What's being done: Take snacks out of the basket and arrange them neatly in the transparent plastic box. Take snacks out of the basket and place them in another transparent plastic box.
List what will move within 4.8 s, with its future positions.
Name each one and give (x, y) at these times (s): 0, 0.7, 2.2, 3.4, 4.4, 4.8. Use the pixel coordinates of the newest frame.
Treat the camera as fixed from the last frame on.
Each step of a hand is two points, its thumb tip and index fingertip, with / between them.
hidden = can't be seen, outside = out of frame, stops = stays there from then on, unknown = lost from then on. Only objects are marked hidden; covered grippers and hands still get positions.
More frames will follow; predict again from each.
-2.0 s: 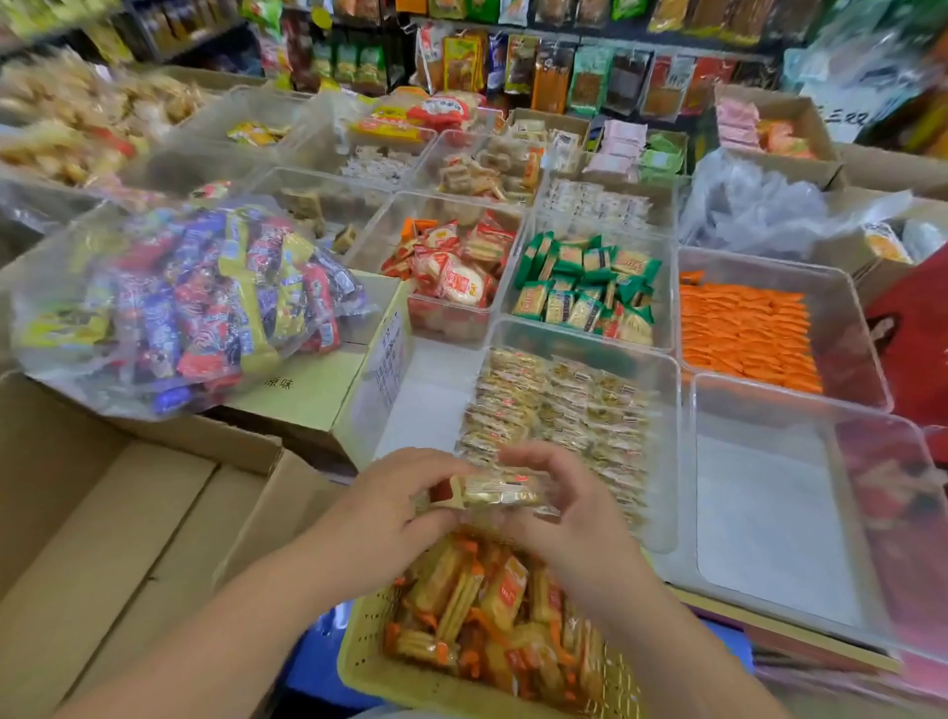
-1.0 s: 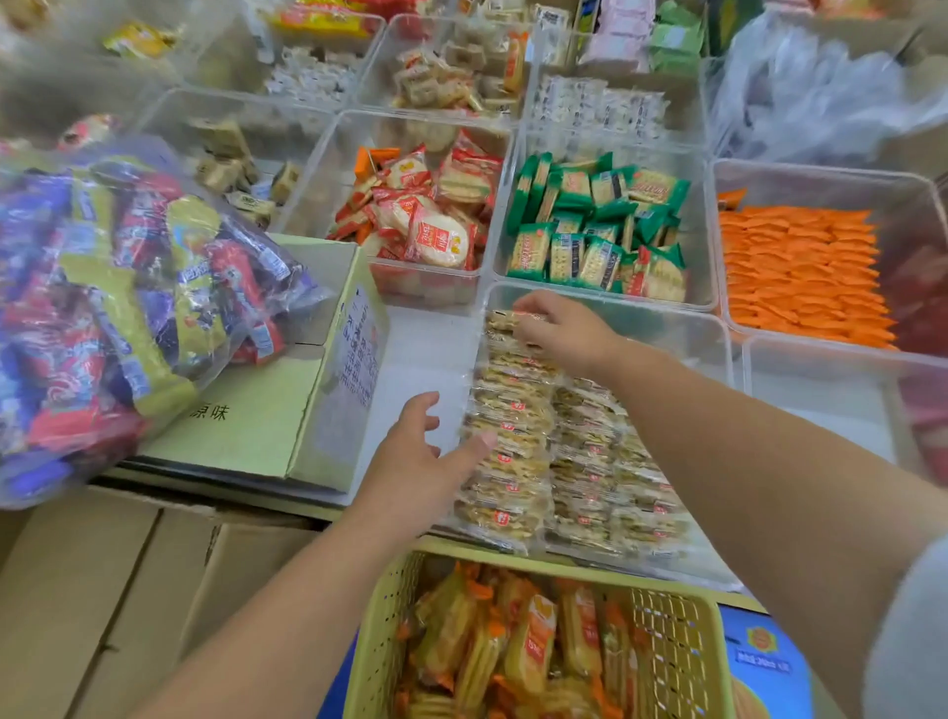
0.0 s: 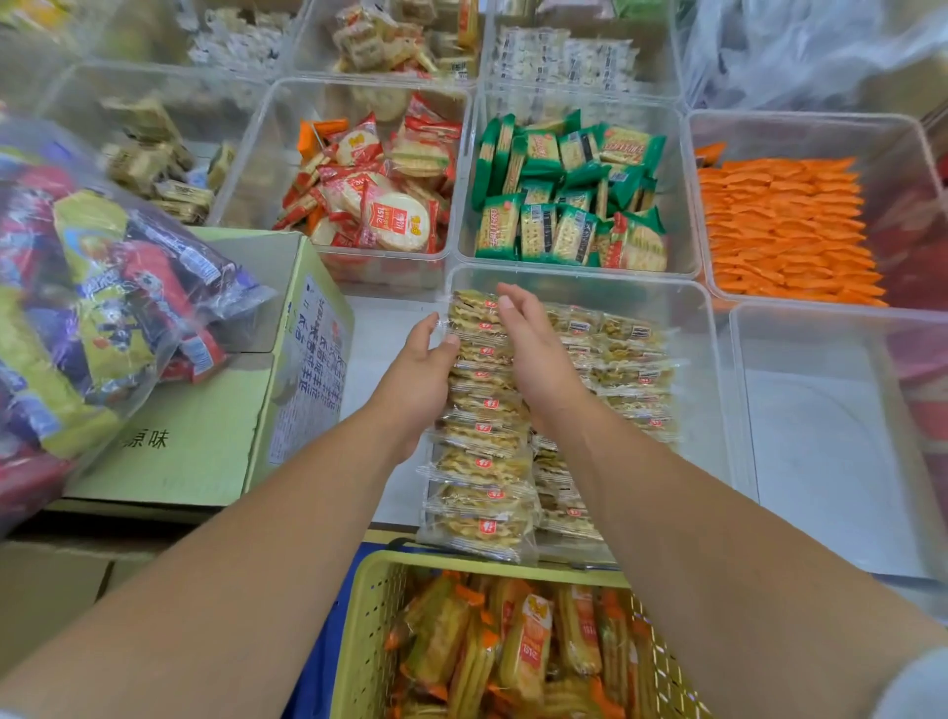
clear-wrapped beige snack packet: (480, 305) (502, 309) stops
bunch of orange-ended cracker packets: hidden hidden (494, 677) outside outside outside
left hand: (447, 334)/(434, 313) (440, 424)/(413, 410) outside/(456, 649) outside outside outside
right hand: (502, 297)/(497, 284) (536, 404)/(526, 403) outside/(515, 618) outside outside outside/(943, 618)

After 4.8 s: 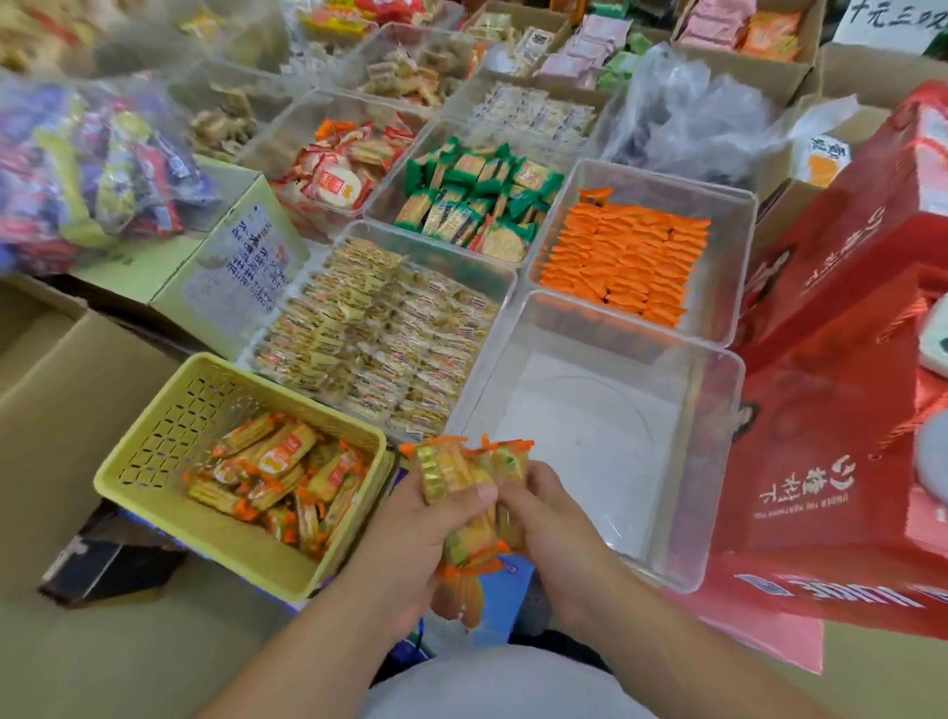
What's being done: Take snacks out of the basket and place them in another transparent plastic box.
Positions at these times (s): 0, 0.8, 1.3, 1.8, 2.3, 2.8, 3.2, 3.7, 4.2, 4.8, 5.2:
bunch of orange-ended cracker packets: (467, 497) (535, 440) (509, 461) (511, 465) (517, 462) (510, 468) (513, 468) (511, 469) (513, 473) (508, 466) (507, 469)
left hand: (495, 495)/(493, 462) (496, 408)/(482, 396) (482, 459)/(456, 427) (478, 467)/(456, 422) (475, 465)/(456, 426) (476, 466)/(455, 426) (481, 466)/(455, 425) (477, 464)/(458, 428) (473, 460)/(458, 427) (477, 458)/(459, 429) (476, 466)/(457, 427)
right hand: (487, 474)/(489, 471) (515, 460)/(537, 413) (493, 480)/(515, 422) (499, 492)/(528, 426) (517, 484)/(549, 470) (508, 498)/(522, 459) (514, 488)/(525, 444) (512, 495)/(518, 450) (532, 447)/(529, 440) (508, 473)/(521, 426) (503, 481)/(516, 425)

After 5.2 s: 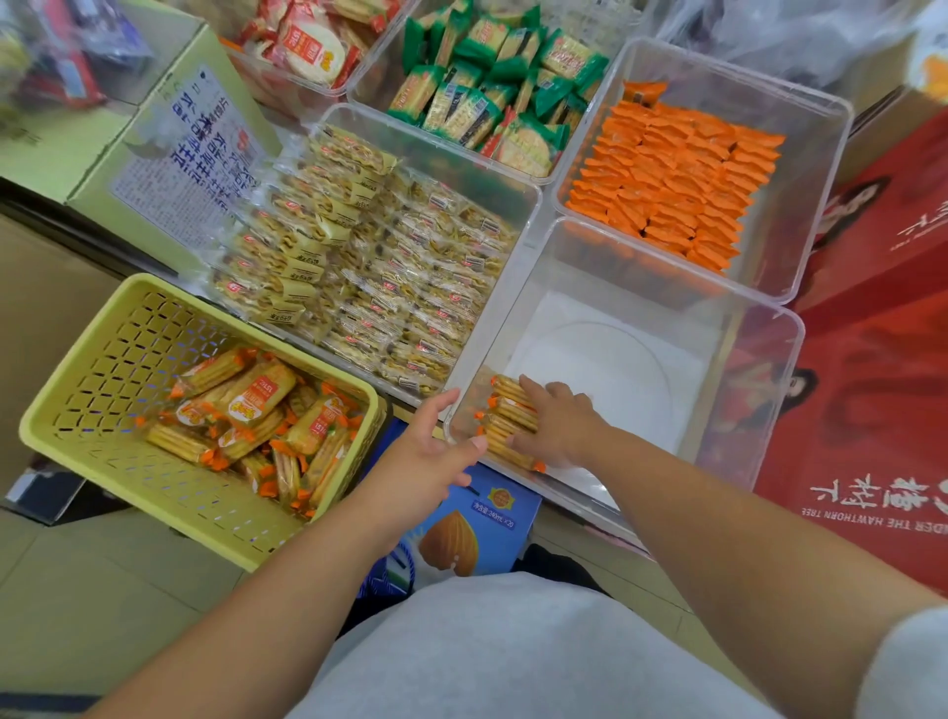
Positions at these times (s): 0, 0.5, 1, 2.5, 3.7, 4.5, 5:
bunch of orange-ended cracker packets: hidden hidden (217, 385) (131, 395) (457, 426) (539, 328) (533, 351)
left hand: (483, 432)/(461, 382) (410, 436)/(403, 414) (241, 384)/(202, 342) (181, 445)/(188, 350) (429, 383)/(422, 337) (467, 337)/(470, 338) (467, 360)/(464, 344)
right hand: (507, 437)/(524, 374) (492, 418)/(511, 375) (350, 422)/(370, 402) (229, 424)/(287, 374) (474, 397)/(444, 400) (526, 362)/(555, 313) (552, 361)/(547, 344)

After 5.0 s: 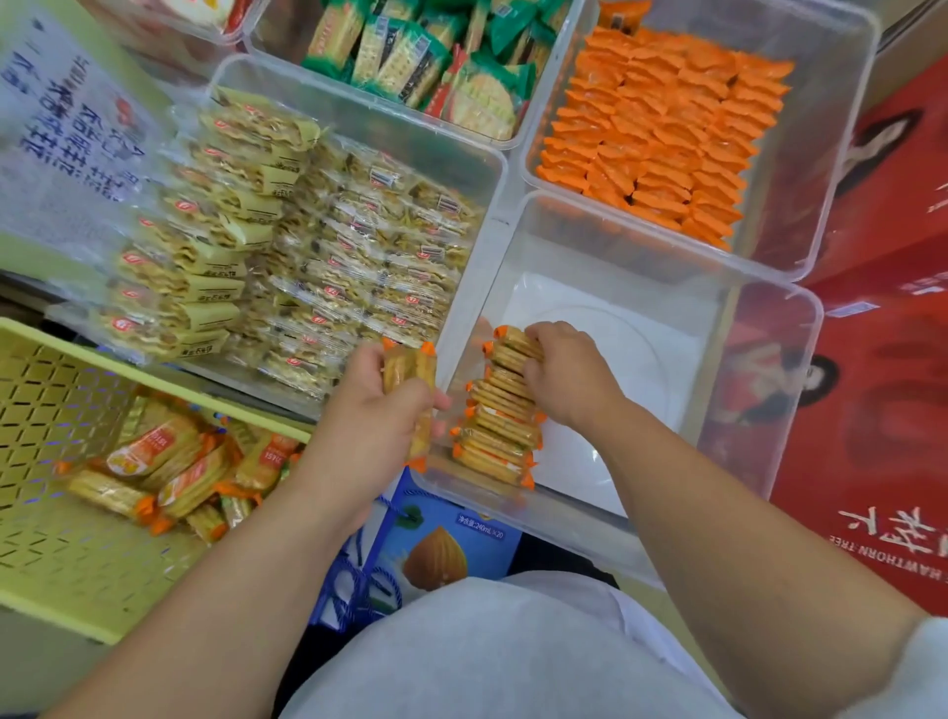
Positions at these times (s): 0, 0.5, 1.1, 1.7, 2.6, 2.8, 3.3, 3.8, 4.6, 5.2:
bunch of orange-ended cracker packets: (510, 363) (523, 370) (538, 375) (550, 357) (535, 351) stops
bunch of orange-ended cracker packets: hidden hidden hidden hidden (251, 469) (257, 461) (290, 453) (278, 483) (169, 488) (296, 548)
left hand: (430, 396)/(425, 369) (563, 317)/(568, 296) (542, 355)/(549, 329) (550, 374)/(558, 335) (254, 523)/(233, 420) (279, 505)/(260, 415) (304, 481)/(292, 424) (272, 513)/(294, 462) (184, 579)/(207, 432) (274, 611)/(309, 522)
right hand: (533, 360)/(525, 338) (542, 379)/(537, 345) (561, 370)/(587, 347) (552, 367)/(590, 325) (264, 522)/(274, 451) (290, 511)/(287, 457) (295, 499)/(277, 460) (296, 503)/(283, 456) (259, 525)/(287, 445) (333, 502)/(334, 452)

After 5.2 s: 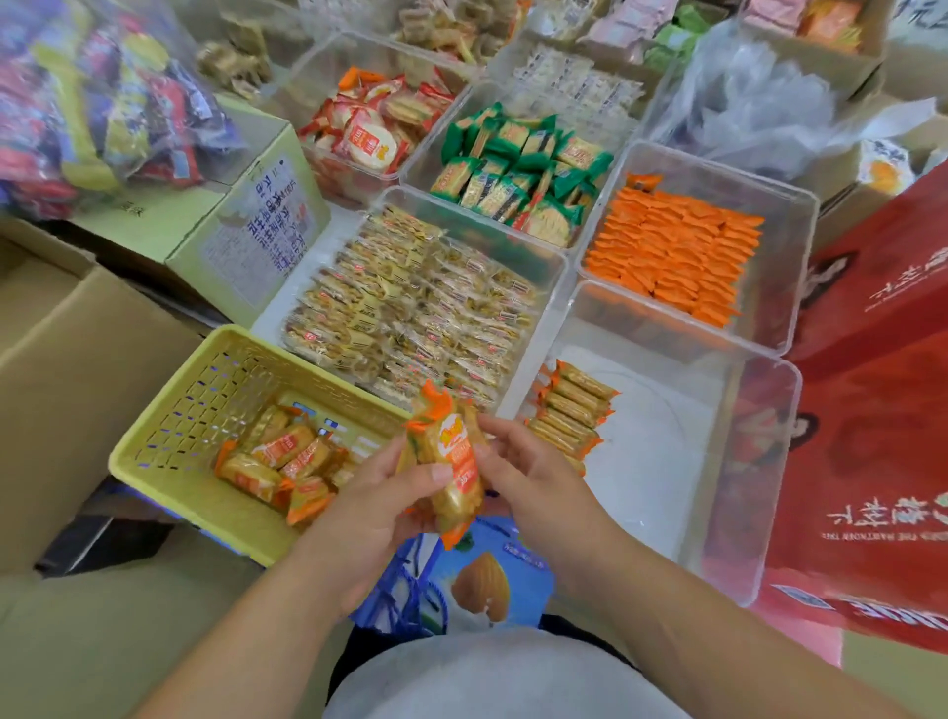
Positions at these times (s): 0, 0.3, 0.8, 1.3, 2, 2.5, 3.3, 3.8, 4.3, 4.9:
bunch of orange-ended cracker packets: (447, 463) (511, 482) (555, 480) (553, 467) (549, 445) (626, 421) (625, 384) (615, 378) (623, 378) (585, 361)
left hand: (453, 476)/(465, 439) (549, 480)/(548, 458) (617, 518)/(600, 460) (591, 516)/(573, 477) (556, 404)/(581, 401) (647, 367)/(636, 390) (606, 431)/(599, 379) (608, 432)/(604, 372) (599, 400)/(595, 340) (563, 411)/(548, 337)
right hand: (469, 441)/(463, 417) (539, 483)/(535, 436) (604, 481)/(570, 472) (613, 426)/(601, 437) (573, 436)/(544, 415) (644, 407)/(605, 398) (622, 402)/(651, 359) (615, 402)/(638, 355) (656, 369)/(666, 376) (621, 343)/(618, 347)

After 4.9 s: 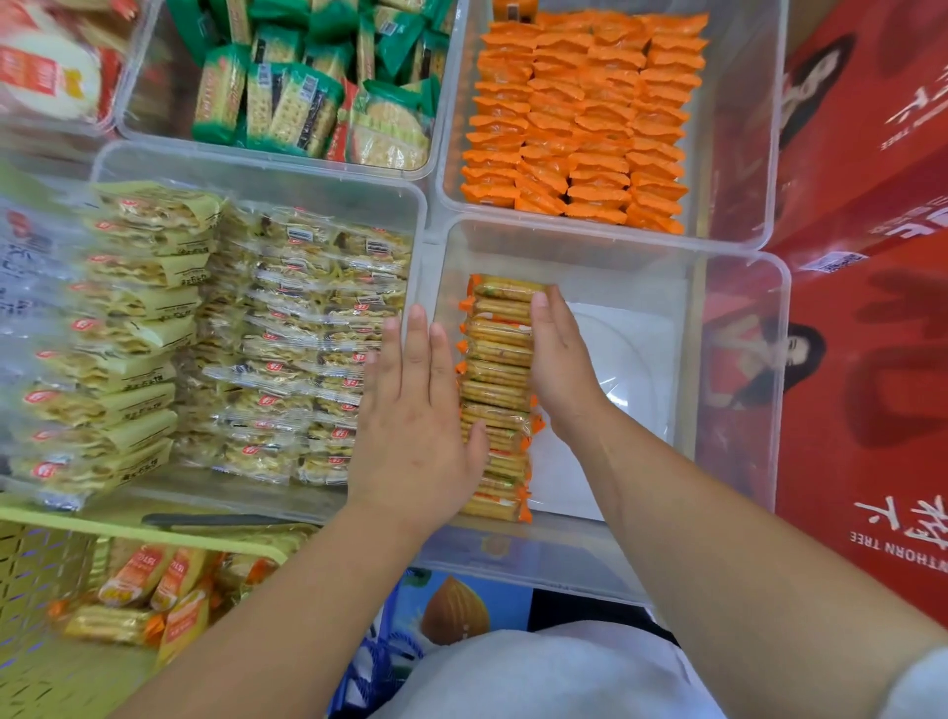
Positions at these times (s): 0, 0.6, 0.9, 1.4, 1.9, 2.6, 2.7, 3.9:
bunch of orange-ended cracker packets: hidden hidden hidden (267, 622) (286, 609) (220, 670) (172, 699) (450, 505)
left hand: (480, 418)/(426, 325) (459, 411)/(428, 320) (302, 543)/(295, 498) (285, 632)/(243, 563) (314, 600)/(285, 540) (251, 653)/(217, 604) (215, 682)/(151, 623) (430, 523)/(402, 475)
right hand: (537, 291)/(539, 285) (550, 339)/(579, 337) (414, 434)/(429, 375) (262, 624)/(228, 591) (268, 614)/(250, 559) (263, 621)/(240, 575) (248, 626)/(232, 573) (495, 482)/(432, 472)

